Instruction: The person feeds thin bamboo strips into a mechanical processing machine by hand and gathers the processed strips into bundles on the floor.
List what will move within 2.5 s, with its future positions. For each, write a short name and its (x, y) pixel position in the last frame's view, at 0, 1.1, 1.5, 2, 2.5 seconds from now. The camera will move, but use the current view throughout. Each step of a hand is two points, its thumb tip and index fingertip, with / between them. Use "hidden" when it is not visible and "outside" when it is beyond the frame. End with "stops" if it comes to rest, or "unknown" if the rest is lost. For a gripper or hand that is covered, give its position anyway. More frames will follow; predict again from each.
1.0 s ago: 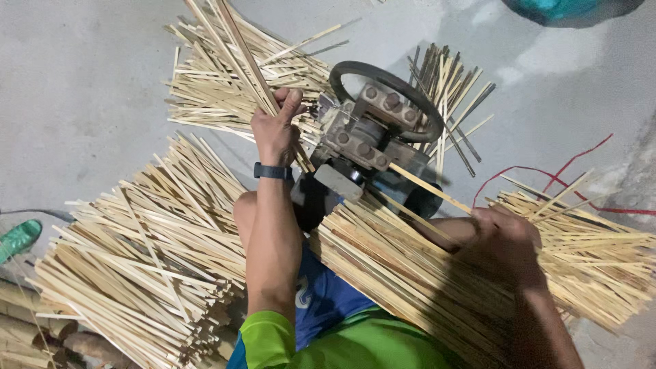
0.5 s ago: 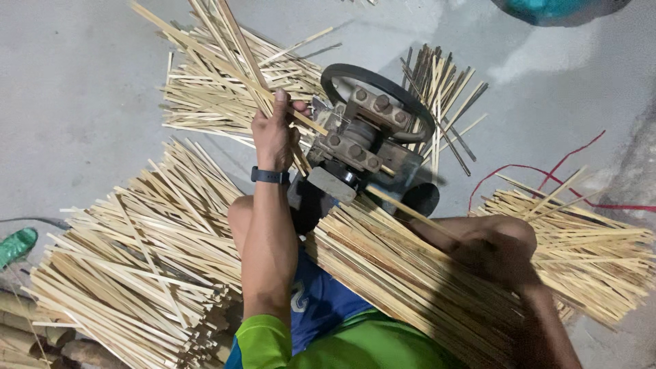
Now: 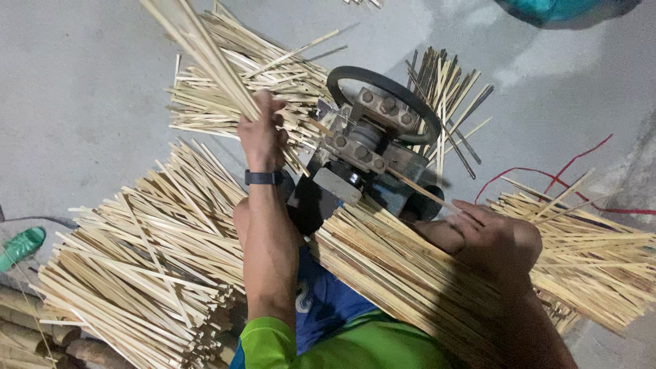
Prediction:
bundle of bamboo strips: (220, 72) (242, 77) (250, 74) (243, 73) (259, 71)
thin bamboo strip: hidden (404, 180) (228, 72) hidden hidden
thin bamboo strip: hidden hidden (427, 217) (421, 190) (235, 69)
left hand: (265, 97)/(268, 102) (295, 101)/(291, 103) (282, 93)/(282, 100) (288, 98)/(283, 98) (292, 93)/(293, 99)
right hand: (458, 220)/(458, 213) (459, 222)/(456, 211) (453, 248)/(450, 239) (442, 202)/(436, 197) (449, 243)/(448, 237)

